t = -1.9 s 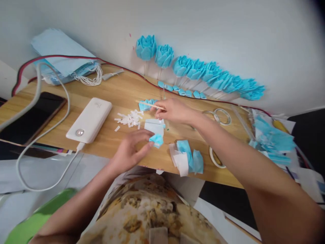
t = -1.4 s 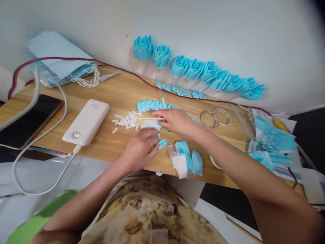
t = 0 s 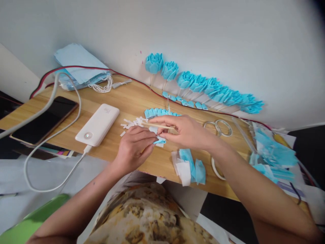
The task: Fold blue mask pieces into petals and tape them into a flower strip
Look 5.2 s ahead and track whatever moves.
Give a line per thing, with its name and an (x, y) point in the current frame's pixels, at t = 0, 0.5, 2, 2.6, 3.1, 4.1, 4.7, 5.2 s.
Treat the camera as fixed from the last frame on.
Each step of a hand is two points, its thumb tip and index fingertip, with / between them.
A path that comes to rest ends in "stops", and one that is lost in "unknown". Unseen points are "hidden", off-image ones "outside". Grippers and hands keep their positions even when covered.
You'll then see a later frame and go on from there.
folded blue mask petal: (160, 142) (159, 142) (159, 142) (159, 144) (163, 149) (166, 138) (146, 129) (157, 152)
thin wooden stick: (158, 126) (154, 126) (156, 120) (148, 129) (156, 124) (171, 120) (170, 104) (158, 128)
left hand: (154, 142)/(160, 142) (154, 142)/(159, 141) (152, 142)/(157, 141) (153, 141)/(158, 141) (153, 147)/(160, 146) (158, 138)/(165, 139) (142, 130)/(147, 131) (152, 150)/(159, 151)
right hand: (162, 133)/(148, 122) (162, 130)/(146, 122) (163, 128)/(147, 119) (161, 137)/(142, 125) (164, 133)/(147, 116) (175, 131)/(163, 110) (165, 120)/(157, 105) (162, 136)/(151, 129)

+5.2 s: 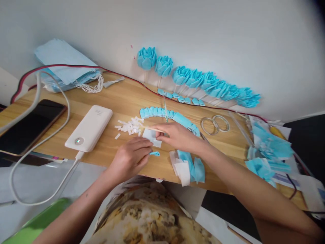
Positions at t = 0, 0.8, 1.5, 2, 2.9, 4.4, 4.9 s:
folded blue mask petal: (154, 154) (155, 155) (154, 155) (154, 155) (154, 155) (154, 155) (163, 124)
thin wooden stick: (155, 129) (154, 107) (133, 102) (132, 102) (134, 107) (138, 121) (187, 96)
left hand: (149, 152)/(156, 153) (150, 153)/(156, 156) (149, 154)/(153, 157) (149, 153)/(153, 158) (149, 154)/(155, 156) (149, 153)/(154, 156) (161, 127)/(156, 138)
right hand: (159, 137)/(147, 130) (155, 123)/(144, 113) (141, 114)/(128, 107) (136, 118)/(127, 108) (139, 119)/(131, 113) (146, 122)/(144, 123) (181, 109)/(170, 116)

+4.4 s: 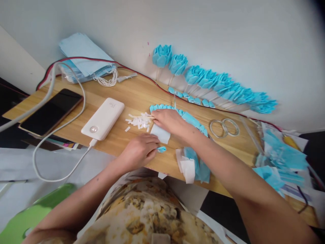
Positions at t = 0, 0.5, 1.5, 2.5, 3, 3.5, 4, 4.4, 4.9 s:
folded blue mask petal: (161, 150) (175, 120) (206, 123) (210, 132) (202, 127) (196, 127) (196, 129) stops
thin wooden stick: (147, 117) (201, 94) (216, 117) (225, 118) (225, 118) (231, 126) (231, 128) (233, 129) (234, 129)
left hand: (157, 148)/(161, 151) (173, 123)/(167, 133) (207, 126)/(198, 129) (214, 127)/(205, 131) (206, 122)/(197, 126) (204, 121)/(196, 124) (203, 124)/(197, 128) (204, 123)/(196, 128) (201, 130)/(202, 124)
right hand: (155, 118)/(153, 119) (196, 106)/(182, 113) (208, 129)/(209, 130) (216, 127)/(211, 131) (242, 118)/(219, 115) (226, 126)/(215, 124) (221, 127)/(211, 128) stops

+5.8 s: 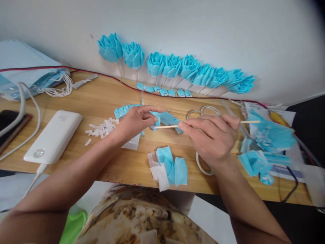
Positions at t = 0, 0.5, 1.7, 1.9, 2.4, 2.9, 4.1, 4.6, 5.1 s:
folded blue mask petal: (155, 123) (159, 121) (165, 119) (167, 118) (158, 104) (143, 87) (104, 123) (149, 126) (148, 122)
thin wooden stick: (206, 124) (203, 115) hidden hidden (187, 125) stops
clear and green plastic wrapper: (143, 104) (143, 104) (143, 104) (143, 104) (143, 104) (143, 104) (145, 97) (149, 102) (147, 100)
left hand: (160, 121)/(164, 113) (165, 118)/(164, 113) (165, 116)/(165, 111) (165, 122)/(162, 124) (156, 109)/(154, 114) (142, 92)/(141, 101) (101, 130)/(103, 134) (142, 125)/(142, 131) (143, 121)/(143, 124)
right hand: (190, 122)/(182, 126) (198, 112)/(194, 111) (172, 124)/(173, 126) (172, 123)/(174, 126) (194, 111)/(188, 107) (187, 114)/(182, 108) (155, 102)/(150, 102) (154, 103)/(151, 102) (151, 103)/(147, 103)

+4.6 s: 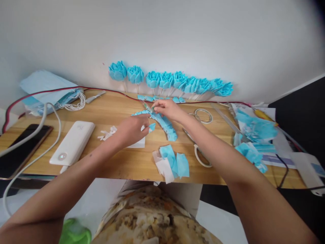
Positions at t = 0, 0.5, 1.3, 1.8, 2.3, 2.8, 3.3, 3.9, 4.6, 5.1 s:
folded blue mask petal: (151, 127) (150, 125) (149, 125) (149, 125) (106, 101) (76, 121) (144, 99) (160, 116) stops
clear and green plastic wrapper: (149, 109) (148, 108) (147, 108) (155, 86) (142, 82) (102, 122) stops
left hand: (146, 128)/(146, 133) (146, 125)/(146, 128) (145, 123)/(148, 123) (144, 123)/(147, 122) (108, 109)/(106, 113) (81, 129)/(76, 133) (145, 103)/(141, 111) (159, 118)/(156, 123) (162, 122)/(159, 126) (160, 120)/(156, 124)
right hand: (154, 110)/(151, 109) (151, 110)/(148, 110) (150, 108)/(147, 109) (156, 84)/(155, 87) (142, 78)/(141, 78) (146, 112)/(128, 99) (167, 135)/(167, 118) (209, 107)/(205, 100) (198, 111)/(194, 108) (205, 124)/(195, 119)

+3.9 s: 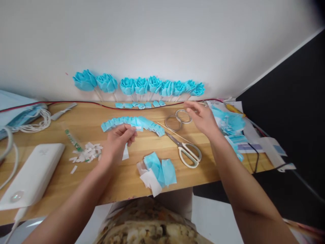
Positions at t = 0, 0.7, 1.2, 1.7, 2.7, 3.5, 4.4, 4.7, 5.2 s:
folded blue mask petal: (137, 125) (142, 125) (140, 125) (142, 126) (155, 117) (142, 115) (148, 124) (148, 130) (145, 131)
thin white tape roll: (173, 123) (173, 123) (173, 123) (177, 117) (167, 126) (177, 118) stops
left hand: (137, 128)/(134, 133) (140, 131)/(137, 136) (138, 130)/(136, 134) (140, 131)/(138, 136) (155, 119)/(152, 125) (141, 118)/(139, 122) (147, 127)/(144, 131) (149, 133)/(144, 138) (144, 133)/(142, 139)
right hand: (186, 109)/(181, 103) (176, 114)/(172, 111) (186, 125)/(176, 121) (186, 119)/(183, 119) (183, 128)/(173, 123) (182, 123)/(175, 119) (173, 135)/(171, 136) (176, 132)/(174, 132) (156, 126)/(152, 128)

